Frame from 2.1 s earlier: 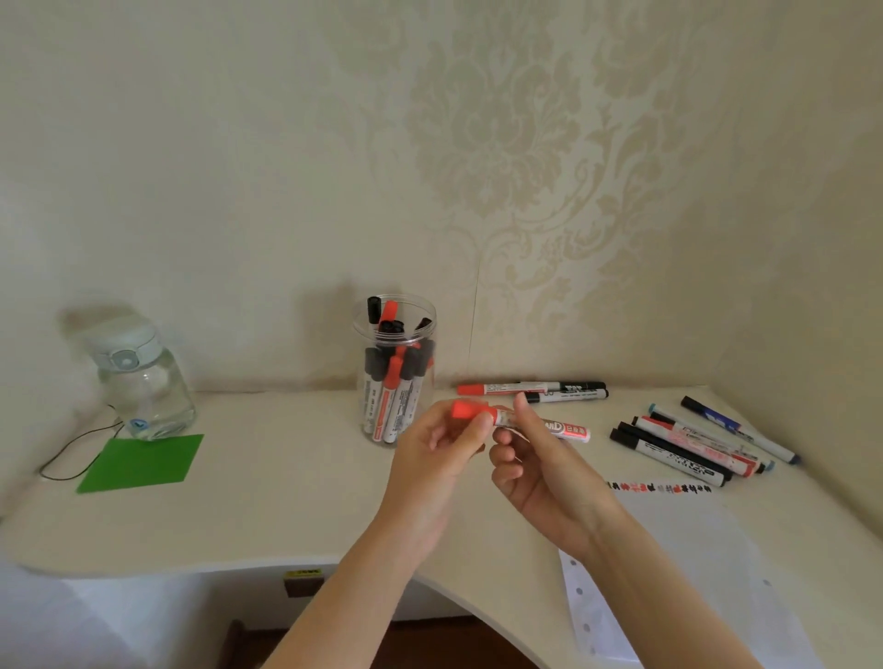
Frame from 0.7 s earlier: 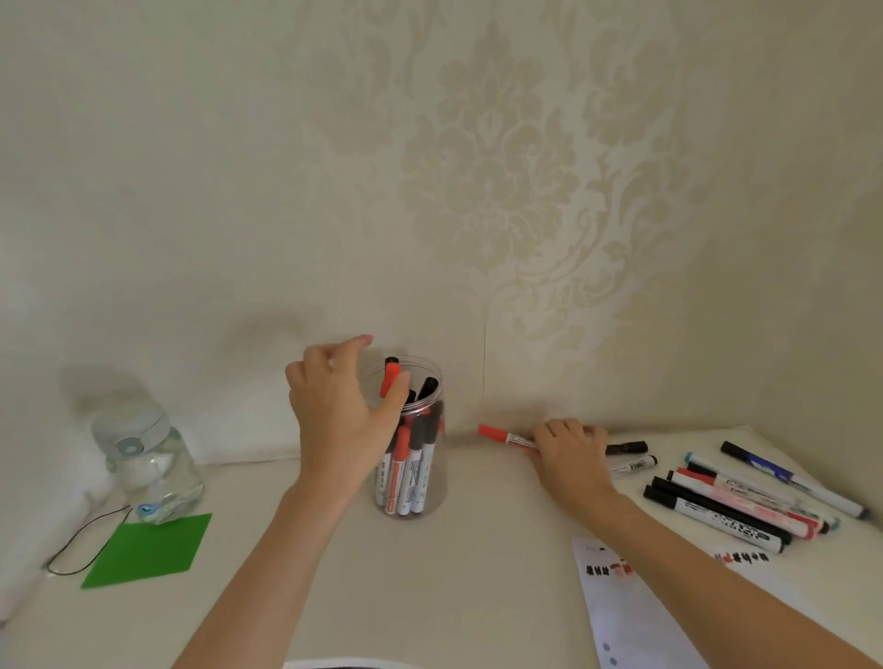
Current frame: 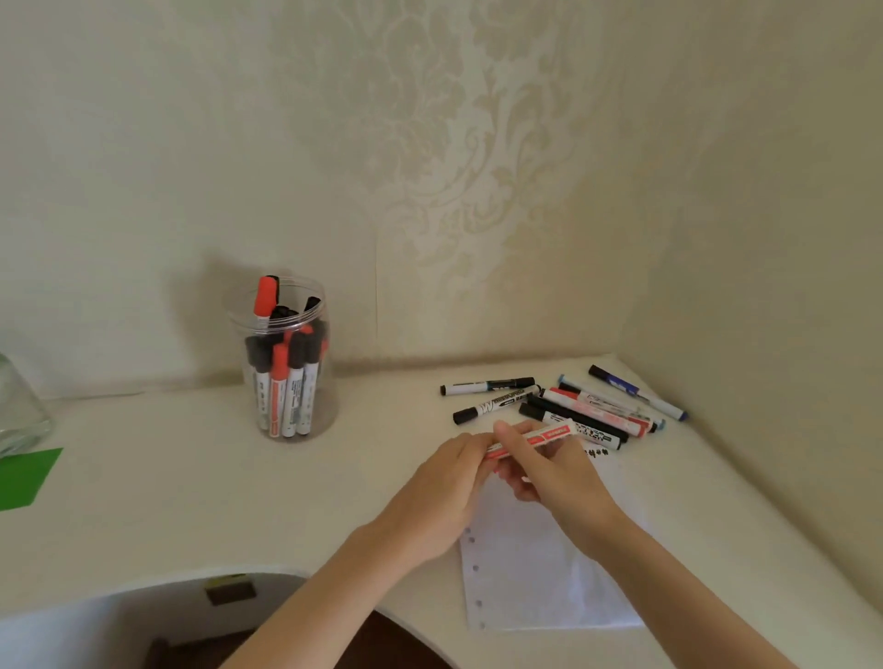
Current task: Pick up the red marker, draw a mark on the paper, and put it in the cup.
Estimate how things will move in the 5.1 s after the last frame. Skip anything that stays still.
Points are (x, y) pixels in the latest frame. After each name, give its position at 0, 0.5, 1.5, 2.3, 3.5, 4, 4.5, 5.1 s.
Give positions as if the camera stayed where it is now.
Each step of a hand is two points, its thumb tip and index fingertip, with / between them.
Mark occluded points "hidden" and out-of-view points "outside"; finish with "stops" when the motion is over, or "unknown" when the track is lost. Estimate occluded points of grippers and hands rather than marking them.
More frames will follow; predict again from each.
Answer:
red marker with red-striped label: (521, 441) (539, 456) (528, 453) (569, 433) (568, 434) (571, 434) (551, 420) (467, 429)
left hand: (497, 455)/(504, 452) (517, 465)/(510, 479) (512, 478)/(500, 443) (516, 488)/(499, 451) (517, 490)/(494, 457) (516, 491)/(492, 448) (438, 441)/(455, 422) (422, 451)/(427, 429)
right hand: (493, 428)/(495, 456) (513, 442)/(526, 476) (509, 432)/(520, 460) (529, 437)/(532, 470) (530, 441)/(533, 458) (534, 441)/(537, 462) (515, 411)/(503, 428) (440, 417)/(440, 447)

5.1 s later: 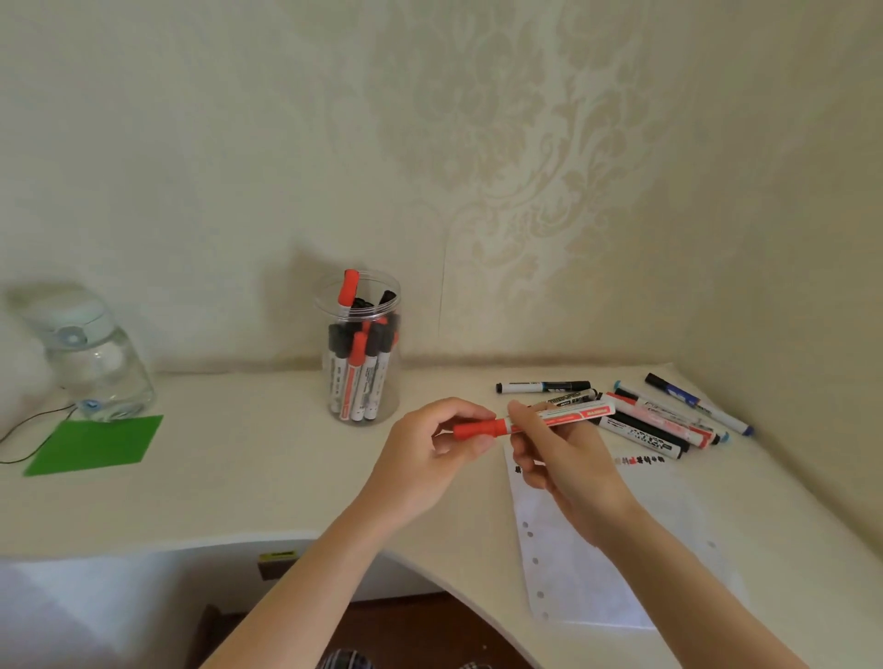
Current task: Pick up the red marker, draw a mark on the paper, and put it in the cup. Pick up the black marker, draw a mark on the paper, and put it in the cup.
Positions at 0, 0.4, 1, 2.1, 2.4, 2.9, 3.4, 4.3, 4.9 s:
red marker with red-striped label: (535, 419) (515, 422) (422, 369) (342, 306) (353, 323) hidden hidden hidden hidden
black-capped white whiteboard marker: (566, 401) (566, 401) (566, 401) (549, 398) (526, 377) (550, 446) (580, 438) (637, 432) (649, 445)
left hand: (490, 438)/(495, 417) (478, 430)/(478, 415) (407, 366)/(404, 349) (331, 272)/(331, 270) (349, 268)/(356, 253) (533, 433)/(521, 449) (545, 442)/(532, 454) (553, 478)/(525, 428) (569, 496)/(551, 450)
right hand: (508, 406)/(508, 435) (487, 404)/(480, 431) (446, 381)/(448, 389) (550, 426)/(531, 407) (512, 381)/(496, 361) (524, 452)/(534, 432) (552, 424)/(552, 446) (616, 411)/(586, 421) (594, 438)/(602, 453)

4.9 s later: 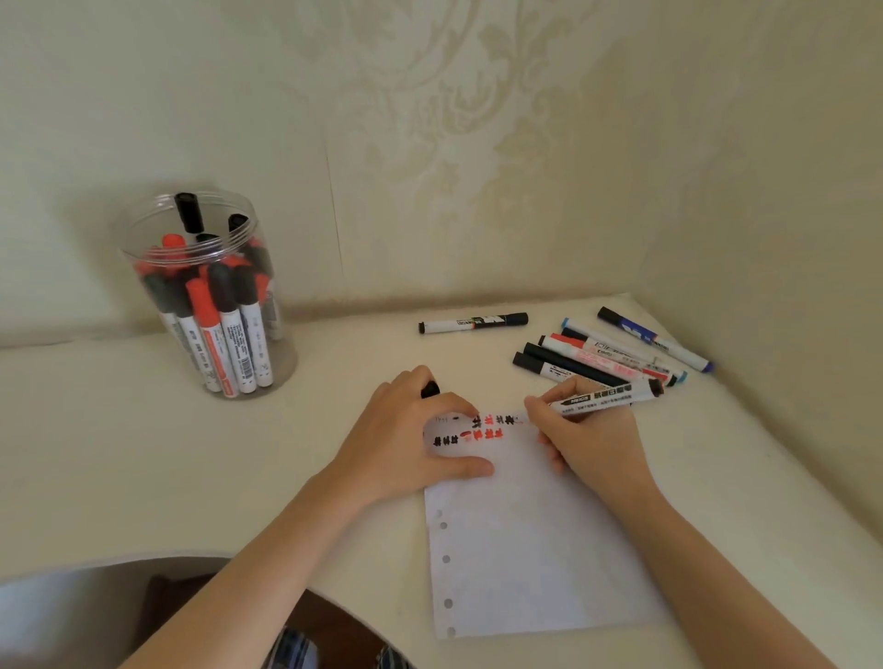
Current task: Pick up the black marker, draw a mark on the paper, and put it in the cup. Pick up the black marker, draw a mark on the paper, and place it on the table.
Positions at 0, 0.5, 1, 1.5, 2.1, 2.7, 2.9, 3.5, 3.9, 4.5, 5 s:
black-capped white whiteboard marker: (593, 401) (580, 398) (582, 396) (584, 394) (550, 372) (476, 389) (452, 395) (430, 428) (289, 382) outside (64, 140)
half-black, half-white marker: (473, 324) (473, 324) (473, 324) (473, 324) (473, 324) (473, 324) (473, 324) (473, 324) (473, 324) (473, 324) (454, 335)
left hand: (494, 471)/(480, 412) (496, 468)/(480, 413) (494, 467)/(481, 411) (496, 470)/(479, 383) (404, 395)/(408, 391) (364, 418)/(358, 393) (366, 422)/(360, 397) (362, 447)/(355, 422) (241, 375)/(245, 348) outside (96, 109)/(67, 51)
right hand: (530, 395)/(539, 412) (530, 401)/(536, 424) (530, 402)/(538, 427) (538, 406)/(543, 431) (501, 362)/(491, 373) (419, 374)/(430, 407) (397, 380)/(407, 416) (373, 409)/(375, 443) (284, 388)/(283, 391) (454, 323)/(439, 289) (441, 330)/(435, 316)

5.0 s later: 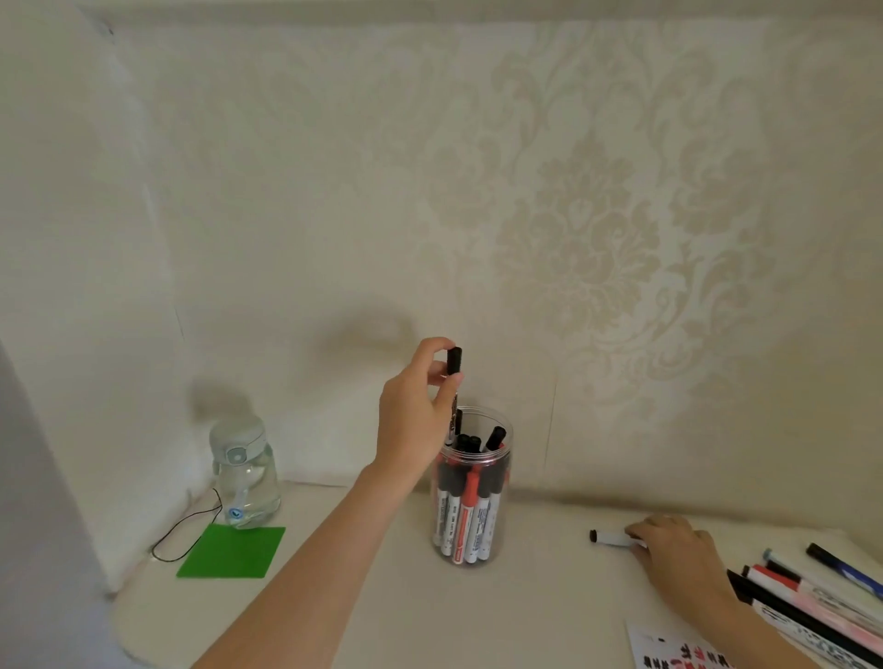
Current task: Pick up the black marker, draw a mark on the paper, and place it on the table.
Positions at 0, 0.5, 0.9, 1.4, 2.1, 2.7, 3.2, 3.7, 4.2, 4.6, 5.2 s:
black-capped white whiteboard marker: (453, 399) (451, 438) (483, 458) hidden hidden hidden hidden hidden hidden hidden hidden
half-black, half-white marker: (643, 542) (617, 525) (616, 535) (717, 617) outside (774, 664) (756, 643) (754, 644) (813, 640) (830, 650) (819, 650)
left hand: (455, 374)/(455, 350) (454, 405)/(446, 402) (492, 429)/(498, 427) (676, 622)/(673, 633) outside (718, 657)/(712, 663) (709, 644)/(718, 654) (704, 667)/(677, 585) outside/(678, 633) outside/(674, 630) outside/(672, 630)
right hand: (629, 534)/(619, 517) (606, 535)/(605, 520) (608, 507)/(601, 515) (688, 601)/(691, 619) (739, 644)/outside (731, 627)/outside (717, 607)/(744, 648) (727, 613)/(760, 656) (743, 624)/(745, 631) (758, 640)/(765, 664) (751, 645)/(758, 664)

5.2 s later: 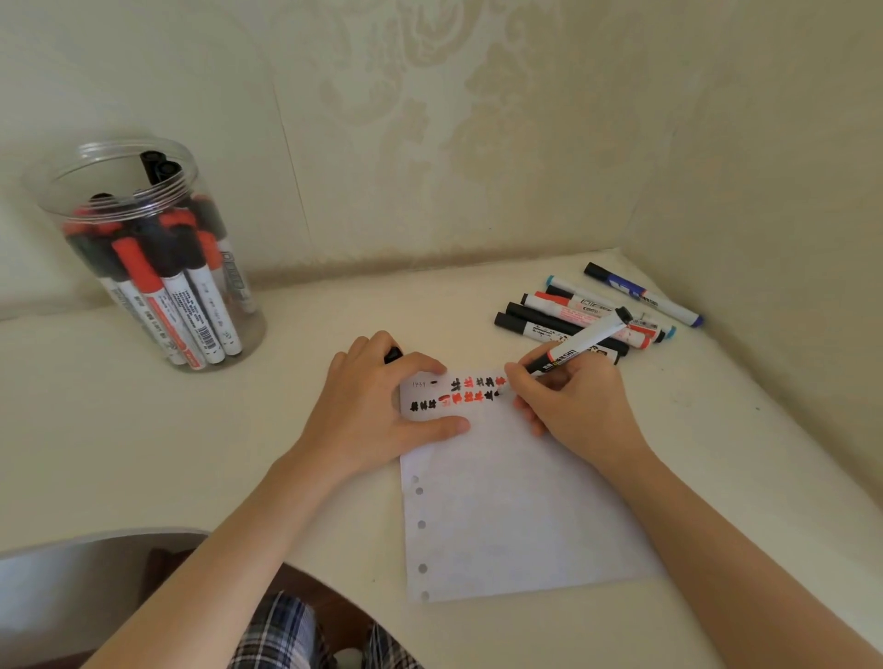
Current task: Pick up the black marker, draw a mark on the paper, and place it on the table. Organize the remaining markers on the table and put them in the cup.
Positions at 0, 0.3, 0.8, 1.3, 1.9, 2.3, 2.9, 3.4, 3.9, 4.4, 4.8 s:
half-black, half-white marker: (567, 349) (567, 350) (573, 348) (589, 343) (526, 376) (525, 379) (519, 380) (545, 348) (553, 347) (561, 348) (555, 336)
bunch of assorted markers: (592, 313) (592, 313) (592, 313) (592, 313) (592, 313) (592, 313) (592, 313) (592, 313) (598, 312) (577, 302) (574, 295)
left hand: (468, 422)/(445, 371) (467, 423)/(446, 369) (466, 424)/(447, 368) (385, 360)/(407, 344) (425, 406)/(435, 379) (425, 398)/(441, 380) (441, 380)/(450, 360) (485, 341)/(499, 322) (537, 348)/(507, 280) (578, 362)/(531, 272) (543, 329)/(555, 292)
right hand: (512, 363)/(517, 376) (513, 364)/(518, 380) (519, 360)/(522, 377) (530, 343)/(528, 344) (498, 344)/(495, 364) (489, 340)/(497, 385) (486, 352)/(492, 378) (580, 363)/(581, 356) (620, 337)/(664, 305) (582, 323)/(615, 297) (622, 298)/(645, 293)

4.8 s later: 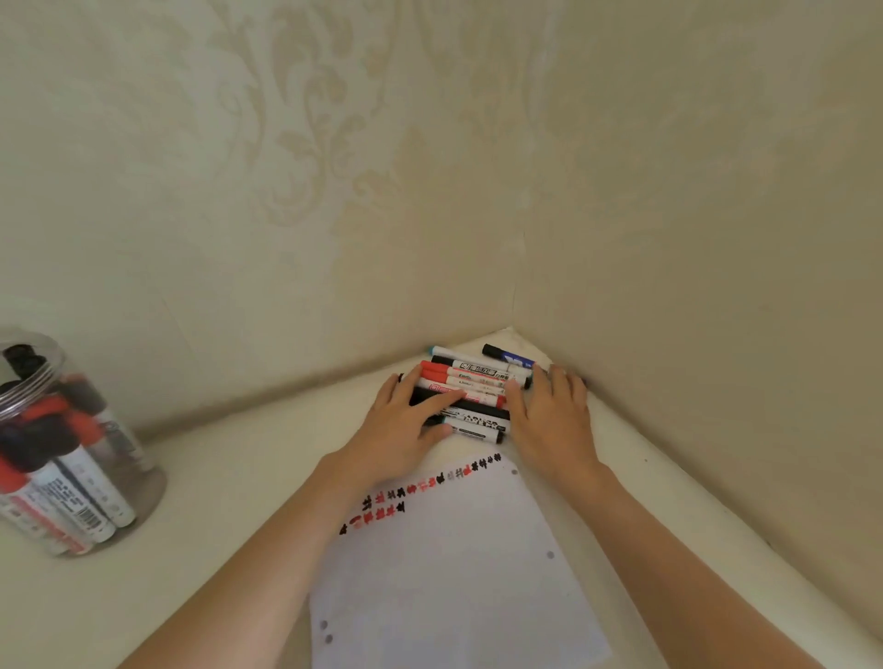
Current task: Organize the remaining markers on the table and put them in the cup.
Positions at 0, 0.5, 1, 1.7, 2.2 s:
clear plastic cup of markers: (62, 448) (62, 448) (62, 448) (124, 473) (128, 470)
left hand: (450, 422)/(456, 383) (467, 423)/(455, 370) (163, 417)/(179, 385) (6, 401)/(73, 404) outside/(27, 443)
right hand: (511, 381)/(535, 367) (510, 375)/(523, 355) (210, 480)/(251, 382) (40, 538)/(83, 396) (57, 533)/(100, 381)

